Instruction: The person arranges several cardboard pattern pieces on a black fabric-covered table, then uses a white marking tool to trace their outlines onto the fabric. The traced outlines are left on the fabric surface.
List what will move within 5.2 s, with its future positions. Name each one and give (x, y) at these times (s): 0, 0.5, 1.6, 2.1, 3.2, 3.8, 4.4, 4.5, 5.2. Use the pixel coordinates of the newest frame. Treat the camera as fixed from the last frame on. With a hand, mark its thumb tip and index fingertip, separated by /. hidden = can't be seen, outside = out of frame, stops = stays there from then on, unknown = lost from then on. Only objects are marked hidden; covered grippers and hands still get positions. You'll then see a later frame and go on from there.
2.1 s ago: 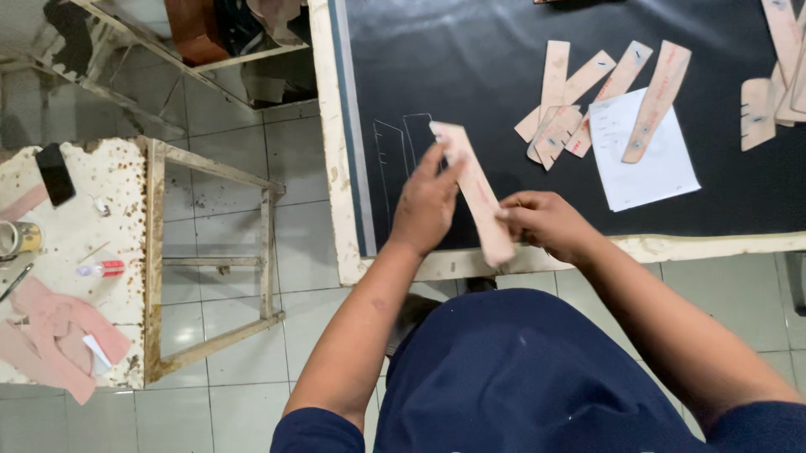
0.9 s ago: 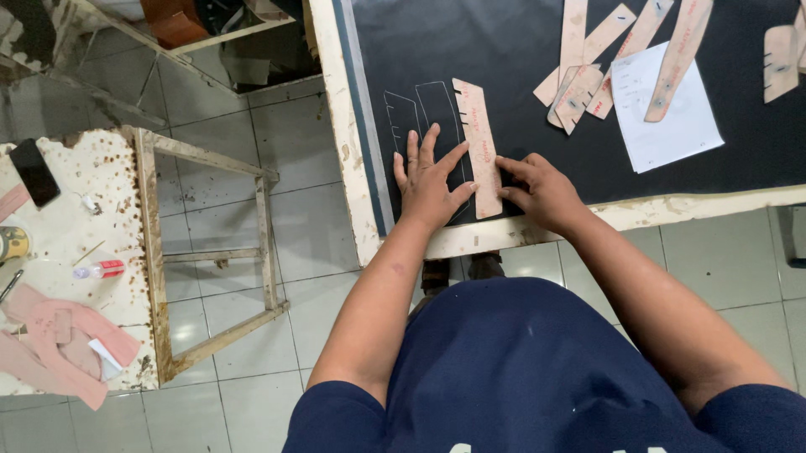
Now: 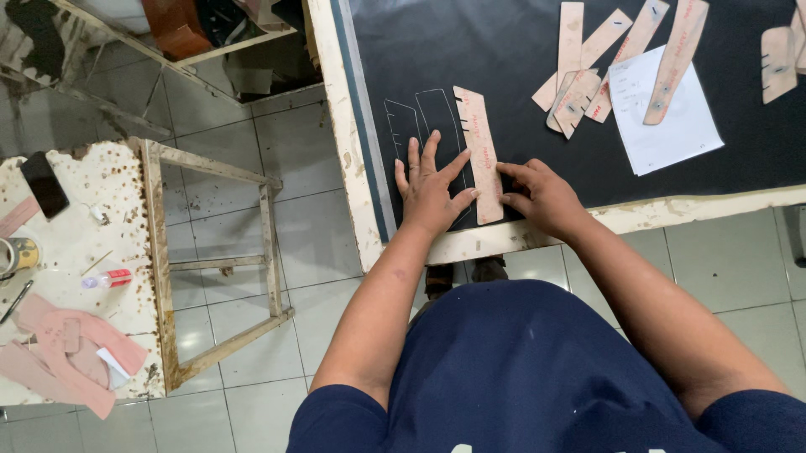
notched cardboard pattern piece: (480, 154) (480, 153) (479, 146) (477, 134) (480, 145) stops
thin marking pen: hidden hidden (501, 142) (468, 162) (465, 101) (459, 92) (462, 85) (461, 82) (487, 90)
left hand: (478, 196)/(470, 157) (477, 195)/(470, 156) (495, 199)/(482, 174) (495, 202)/(482, 175) (492, 190)/(491, 180) (489, 189)/(490, 181) (490, 189)/(490, 182) (490, 189)/(490, 182) (485, 191)/(492, 172)
right hand: (503, 200)/(499, 166) (503, 199)/(499, 166) (501, 150)/(497, 143) (467, 162)/(473, 158) (465, 105)/(474, 104) (458, 96)/(466, 93) (462, 87)/(467, 84) (459, 85)/(465, 81) (488, 82)/(495, 78)

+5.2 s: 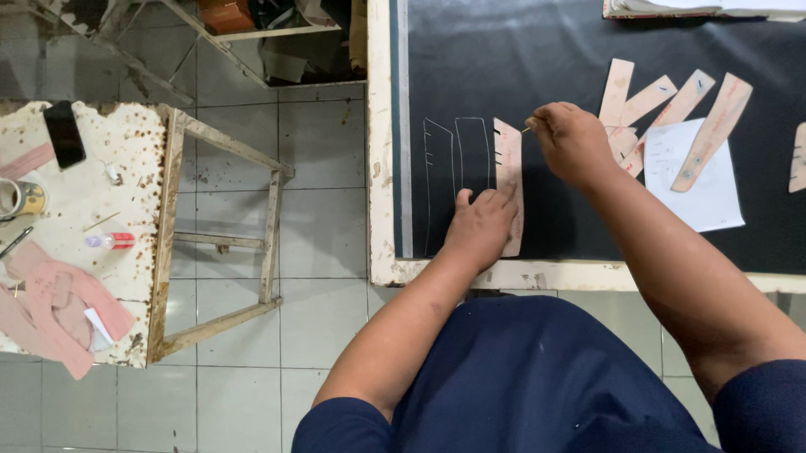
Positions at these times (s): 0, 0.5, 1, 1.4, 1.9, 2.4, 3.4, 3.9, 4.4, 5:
notched cardboard pattern piece: (509, 180) (510, 183) (511, 187) (512, 186) (508, 184) (514, 182) (553, 171) (546, 186) stops
thin marking pen: (526, 128) (532, 218) (526, 258) (506, 259) (506, 201) hidden hidden hidden hidden hidden
left hand: (506, 225)/(516, 208) (505, 232)/(514, 204) (505, 236)/(511, 201) (499, 214)/(508, 202) (489, 197)/(507, 200) (461, 228)/(456, 195) (452, 232)/(445, 201) (452, 234)/(446, 201) (499, 246)/(490, 206) (526, 248)/(526, 205)
right hand: (530, 121)/(536, 119) (538, 221)/(542, 216) (534, 264)/(536, 259) (509, 266)/(510, 261) (509, 212)/(512, 208) (504, 219)/(545, 185) (592, 191)/(590, 180) (555, 172)/(558, 161) (555, 248)/(562, 216) (546, 246)/(556, 218)

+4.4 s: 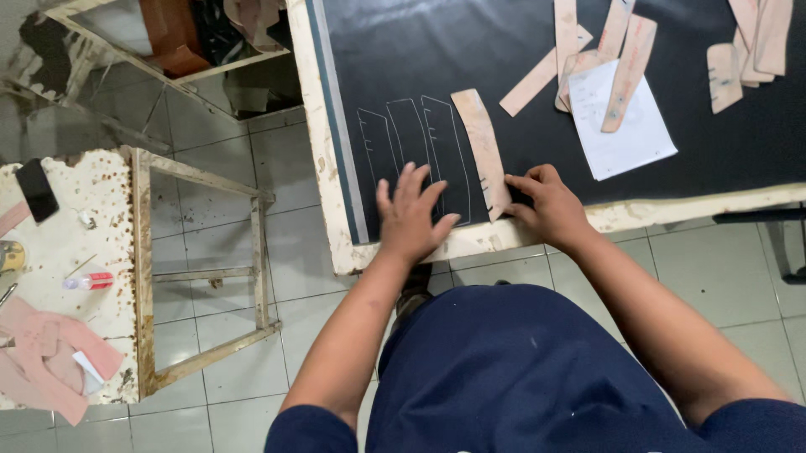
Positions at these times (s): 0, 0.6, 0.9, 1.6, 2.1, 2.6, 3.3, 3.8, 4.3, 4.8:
left hand: (453, 218)/(439, 182) (480, 215)/(471, 174) (480, 216)/(471, 176) (479, 216)/(472, 176) (480, 215)/(471, 175) (480, 216)/(472, 176) (482, 215)/(471, 176) (480, 211)/(488, 178) (497, 215)/(488, 181) (499, 205)/(485, 177)
right hand: (509, 211)/(509, 179) (498, 209)/(503, 181) (500, 210)/(503, 183) (499, 210)/(501, 183) (499, 210)/(500, 183) (499, 211)/(500, 183) (497, 210)/(501, 183) (499, 210)/(502, 186) (483, 151)/(488, 149) (467, 160)/(473, 157)

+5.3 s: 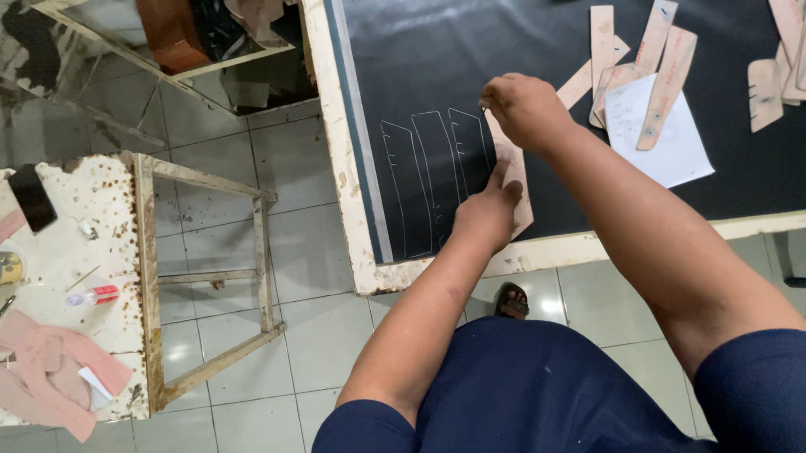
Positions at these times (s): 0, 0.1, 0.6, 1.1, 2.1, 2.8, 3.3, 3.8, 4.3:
notched cardboard pattern piece: (511, 169) (511, 164) (511, 165) (510, 165) (512, 166) (509, 165) (510, 165) (509, 165) (525, 145)
thin marking pen: (484, 106) (483, 99) (514, 94) (537, 196) (520, 240) (517, 216) (513, 199) hidden hidden
left hand: (510, 223)/(516, 194) (511, 224)/(517, 194) (510, 225)/(516, 196) (511, 224)/(512, 197) (502, 202)/(514, 173) (502, 181)/(513, 172) (503, 174)/(513, 167) (487, 181)/(500, 164) (457, 214)/(442, 184)
right hand: (481, 99)/(484, 96) (479, 93)/(483, 91) (510, 81)/(514, 77) (542, 194)/(544, 189) (523, 244)/(525, 240) (519, 219)/(520, 214) (517, 202)/(519, 198) (511, 189)/(524, 168) (523, 177)/(548, 151)

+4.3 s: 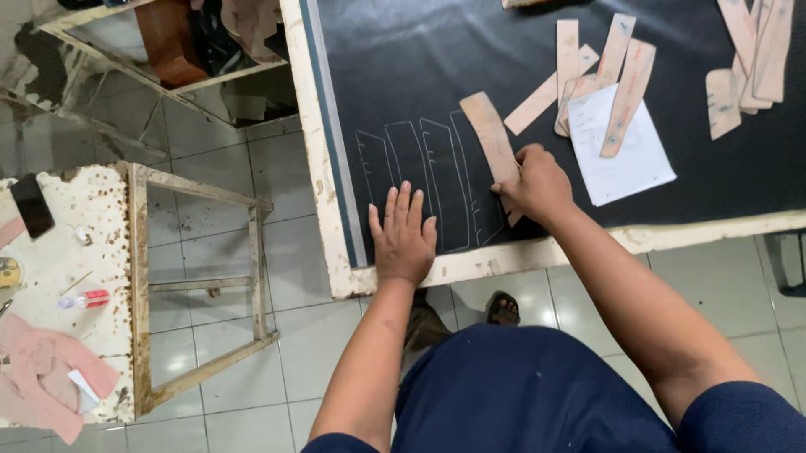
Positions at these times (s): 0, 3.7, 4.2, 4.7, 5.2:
notched cardboard pattern piece: (497, 154) (536, 150) (519, 157) (511, 170) (513, 170)
right hand: (495, 184)/(520, 159) (526, 166)/(549, 135) (527, 192)/(536, 152) (534, 210)/(531, 171) (532, 212)/(529, 173)

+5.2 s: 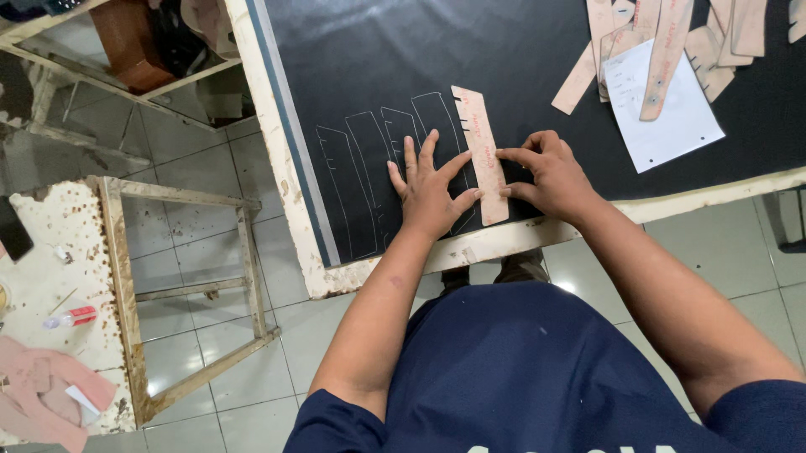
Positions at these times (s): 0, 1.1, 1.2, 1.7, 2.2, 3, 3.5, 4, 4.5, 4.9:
thin marking pen: hidden hidden hidden hidden (478, 141) (466, 121) (466, 107) (458, 89) (456, 81) (485, 92)
left hand: (481, 198)/(471, 157) (482, 197)/(470, 158) (482, 197)/(470, 158) (481, 196)/(475, 162) (498, 201)/(485, 169) (493, 195)/(490, 183) (492, 193)/(491, 181) stops
right hand: (506, 195)/(501, 155) (506, 196)/(499, 156) (506, 196)/(498, 156) (507, 195)/(501, 156) (481, 141)/(488, 140) (470, 120)/(473, 117) (465, 110)/(469, 107) (458, 91)/(462, 89) (457, 79)/(461, 76) (488, 88)/(490, 86)

